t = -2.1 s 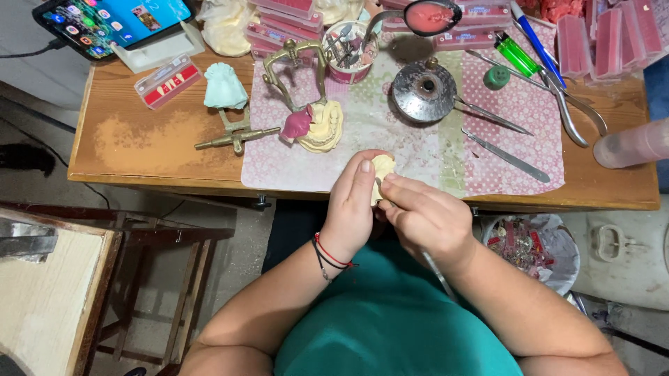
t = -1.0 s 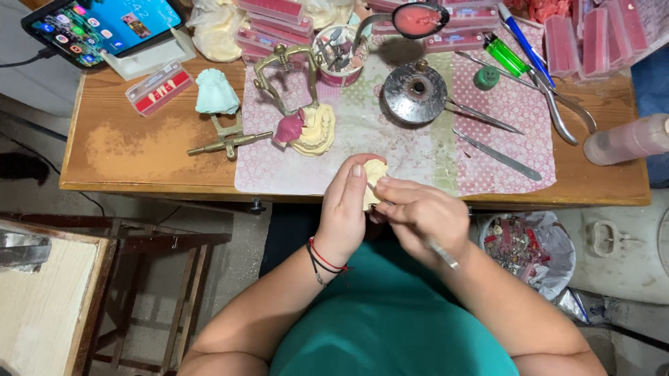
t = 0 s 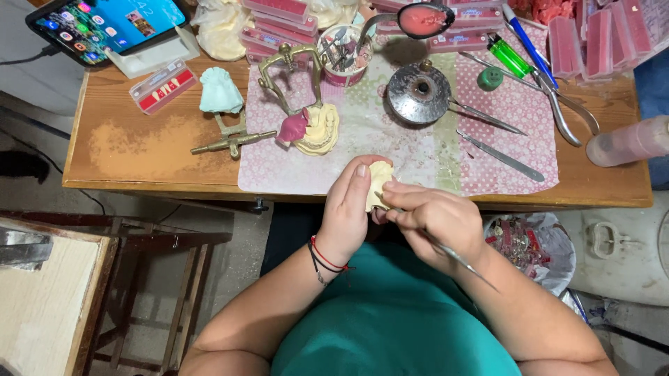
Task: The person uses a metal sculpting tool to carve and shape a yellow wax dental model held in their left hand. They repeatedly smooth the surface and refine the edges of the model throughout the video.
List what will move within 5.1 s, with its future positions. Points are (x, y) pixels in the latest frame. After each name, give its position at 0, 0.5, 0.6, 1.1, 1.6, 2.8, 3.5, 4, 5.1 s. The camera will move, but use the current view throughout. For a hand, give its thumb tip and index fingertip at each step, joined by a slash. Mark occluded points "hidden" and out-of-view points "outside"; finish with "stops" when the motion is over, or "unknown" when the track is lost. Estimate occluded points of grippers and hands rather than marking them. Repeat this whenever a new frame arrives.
yellow dental model: (378, 182) (377, 178) (377, 181) (376, 180) (378, 180) (410, 221) (372, 237) (342, 213) (347, 204)
long metal sculpting tool: (436, 243) (418, 237) (433, 239) (421, 245) (434, 240) (510, 264) (420, 221) (376, 218) hidden
left hand: (360, 167)/(386, 165) (359, 165)/(382, 159) (356, 165)/(381, 161) (357, 166)/(382, 162) (359, 165)/(384, 161) (423, 240)/(427, 199) (383, 258)/(377, 205) (342, 230)/(338, 179) (336, 206)/(344, 173)
right hand: (387, 212)/(396, 219) (383, 216)/(381, 213) (384, 208)/(393, 216) (373, 206)/(383, 220) (383, 206)/(392, 217) (455, 227)/(474, 241) (405, 206)/(449, 188) (350, 231)/(381, 187) (643, 226)/(628, 236)

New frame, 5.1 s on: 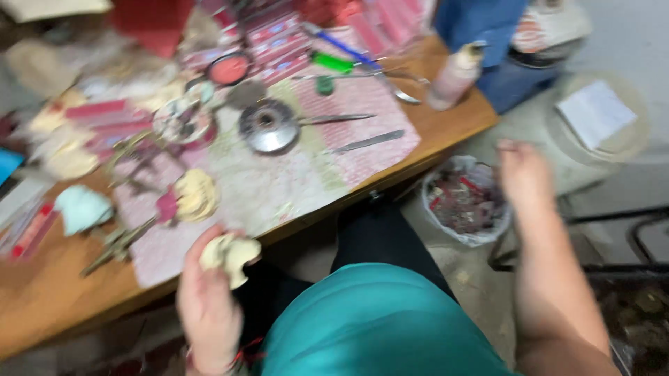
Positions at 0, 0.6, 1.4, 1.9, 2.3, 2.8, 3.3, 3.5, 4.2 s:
yellow dental model: (231, 257) (238, 236) (219, 247) (229, 248) (237, 245) (249, 233) (253, 237) (253, 234) (257, 246)
long metal sculpting tool: hidden (392, 226) (302, 271) (313, 285) (309, 294) (302, 275) (307, 290) (304, 287) (370, 246)
left hand: (214, 266)/(219, 230) (198, 231)/(245, 207) (185, 249)/(231, 219) (194, 246)/(239, 219) (202, 244)/(247, 220) (212, 232)/(248, 210) (218, 235)/(251, 214) (223, 231)/(255, 211) (264, 258)/(257, 217)
right hand: (505, 143)/(504, 155) (357, 222)/(343, 204) (252, 272)/(268, 268) (261, 280)/(270, 277) (259, 284)/(269, 281) (247, 261)/(259, 267) (252, 273)/(264, 278) (252, 270)/(262, 278) (321, 248)/(308, 234)

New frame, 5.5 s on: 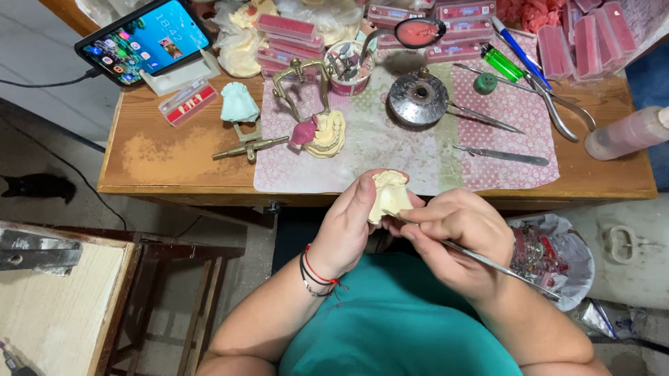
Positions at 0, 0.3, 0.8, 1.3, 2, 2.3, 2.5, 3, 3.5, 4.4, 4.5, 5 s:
yellow dental model: (389, 195) (388, 195) (388, 200) (387, 200) (382, 192) (382, 197) (384, 199) (402, 201) (393, 195) stops
long metal sculpting tool: (474, 256) (460, 245) (454, 279) (438, 289) (461, 260) (452, 267) (446, 268) (497, 261) (475, 268) (454, 259) (469, 265) (479, 258)
left hand: (367, 176)/(405, 175) (369, 177)/(399, 172) (362, 184)/(405, 174) (359, 190)/(403, 182) (355, 177)/(391, 169) (358, 177)/(391, 172) (362, 186)/(392, 177) (415, 218)/(412, 170) (365, 178)/(404, 168) (365, 174)/(402, 174) stops
right hand: (401, 221)/(424, 233) (401, 218)/(421, 230) (393, 243)/(418, 253) (393, 255)/(421, 265) (403, 228)/(426, 238) (393, 231)/(415, 243) (393, 231)/(408, 245) (426, 225)/(447, 235) (420, 233)/(438, 244) (402, 221)/(421, 234) (408, 225)/(429, 238) (417, 242)/(438, 248)

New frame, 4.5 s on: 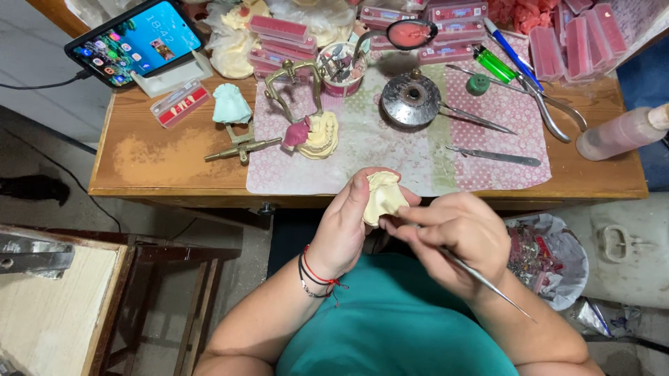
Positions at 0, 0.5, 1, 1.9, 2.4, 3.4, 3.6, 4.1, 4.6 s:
yellow dental model: (384, 196) (384, 198) (381, 203) (382, 208) (385, 206) (387, 201) (386, 200) (395, 192) (396, 188)
long metal sculpting tool: (460, 266) (472, 261) (514, 254) (449, 279) (435, 278) (443, 267) (458, 255) (461, 261) (456, 260)
left hand: (359, 176)/(396, 175) (356, 175)/(398, 179) (349, 176)/(398, 186) (356, 188)/(396, 190) (359, 189)/(395, 186) (364, 184)/(402, 187) (365, 184)/(397, 180) (386, 193)/(404, 171) (395, 195)/(408, 160)
right hand: (400, 226)/(421, 239) (409, 243)/(429, 249) (474, 237)/(459, 217) (402, 251)/(411, 253) (388, 233)/(400, 245) (401, 230)/(406, 240) (406, 227)/(416, 231) (402, 221)/(412, 231) (406, 222)/(410, 232)

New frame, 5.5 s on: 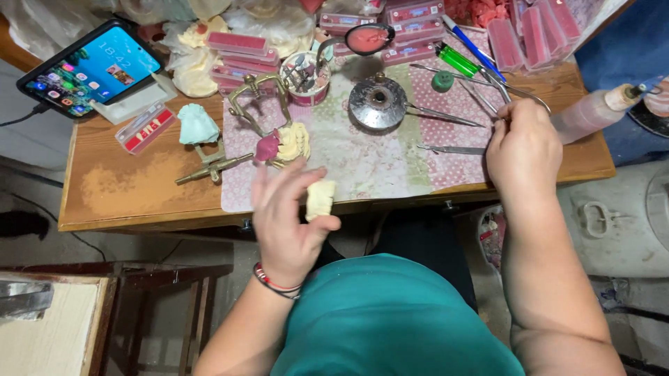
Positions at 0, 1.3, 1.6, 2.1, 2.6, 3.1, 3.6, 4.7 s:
yellow dental model: (320, 200) (186, 213) (201, 195) (208, 187) (243, 184) (280, 186) (288, 189) (293, 183)
long metal sculpting tool: (489, 109) (460, 111) stops
dark pink wax plate: (268, 147) (257, 154) (258, 153) (251, 164) (250, 187) (289, 190) (297, 198) (303, 190)
left hand: (336, 228)/(319, 177) (141, 223)/(177, 183) (155, 204)/(189, 169) (160, 197)/(197, 161) (213, 208)/(240, 156) (282, 210)/(277, 159) (282, 212)/(280, 163) (294, 207)/(286, 154)
right hand: (505, 123)/(506, 116) (277, 147)/(256, 144) (270, 155)/(267, 146) (260, 164)/(252, 156) (256, 182)/(253, 147) (286, 187)/(294, 150) (300, 199)/(299, 166) (304, 185)/(311, 162)

